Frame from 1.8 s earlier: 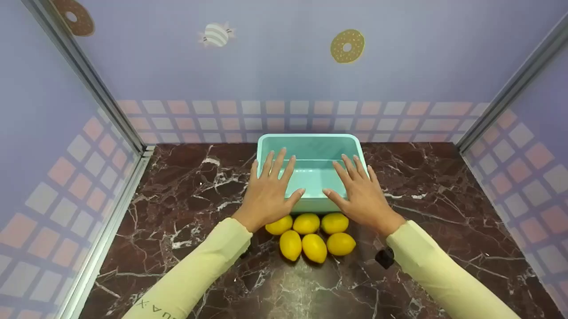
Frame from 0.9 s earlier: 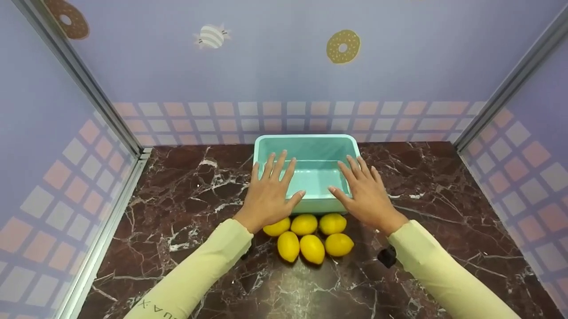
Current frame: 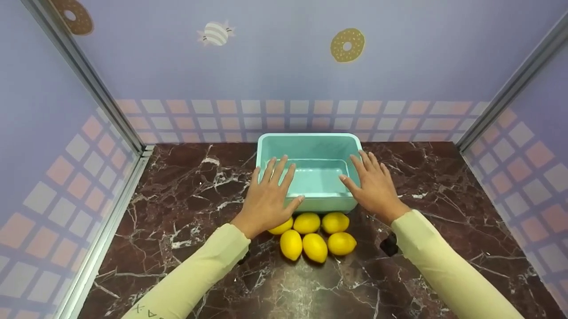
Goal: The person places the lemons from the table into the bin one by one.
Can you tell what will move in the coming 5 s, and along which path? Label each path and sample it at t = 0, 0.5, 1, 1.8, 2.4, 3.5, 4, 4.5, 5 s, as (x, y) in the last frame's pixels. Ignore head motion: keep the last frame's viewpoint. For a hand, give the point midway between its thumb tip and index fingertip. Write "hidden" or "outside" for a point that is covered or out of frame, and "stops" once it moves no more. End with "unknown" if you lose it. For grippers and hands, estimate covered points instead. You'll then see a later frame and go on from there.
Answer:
left hand: (296, 177) (297, 185) (299, 193) (300, 204) (299, 209) (300, 229) (298, 233) (298, 237) (298, 239)

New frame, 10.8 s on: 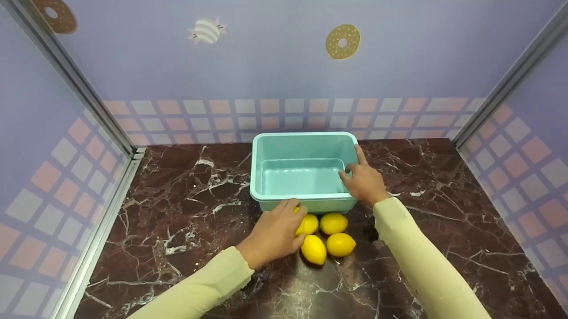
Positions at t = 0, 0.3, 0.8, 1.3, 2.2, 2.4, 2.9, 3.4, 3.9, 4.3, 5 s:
yellow lemon: (295, 222) (296, 218) (295, 213) (296, 205) (299, 199) (300, 198) (301, 193) (302, 189) (307, 185) (308, 184) (310, 180)
left hand: (300, 221) (301, 216) (301, 210) (301, 201) (305, 194) (306, 193) (306, 189) (307, 186) (312, 182) (314, 181) (316, 177)

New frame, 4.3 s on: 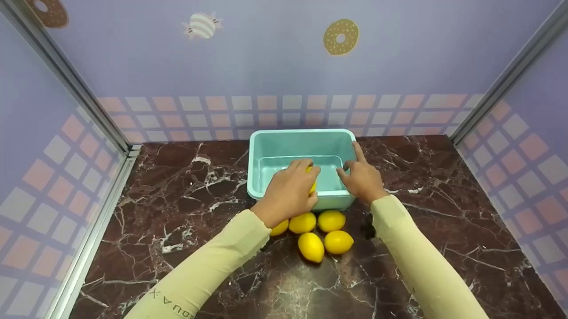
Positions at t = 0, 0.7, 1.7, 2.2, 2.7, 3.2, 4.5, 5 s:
yellow lemon: (306, 182) (308, 178) (310, 171) (310, 167) (312, 160) (314, 158) hidden hidden
left hand: (311, 178) (314, 174) (315, 168) (316, 165) (319, 161) (319, 157) (320, 151) (320, 149)

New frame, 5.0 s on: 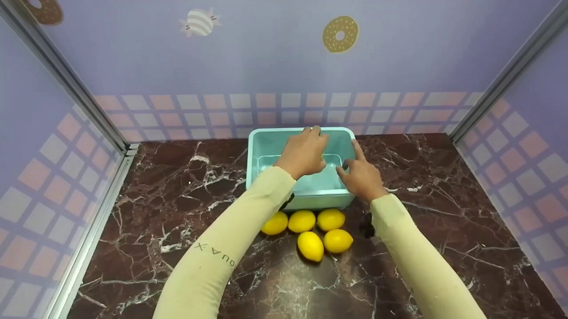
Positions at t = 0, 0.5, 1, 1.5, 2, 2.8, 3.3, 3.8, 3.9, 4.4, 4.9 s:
left hand: (319, 148) (319, 148) (319, 148) (319, 147) (319, 148) (319, 147) (322, 149) (324, 153) (325, 153) (326, 157) (327, 162)

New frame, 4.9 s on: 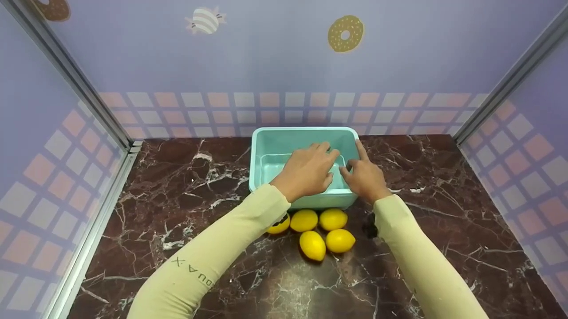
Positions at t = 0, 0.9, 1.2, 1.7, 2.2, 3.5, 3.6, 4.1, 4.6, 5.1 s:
left hand: (331, 161) (332, 169) (334, 175) (338, 180) (342, 184) (343, 198) (343, 198) (343, 203) (342, 208) (342, 212)

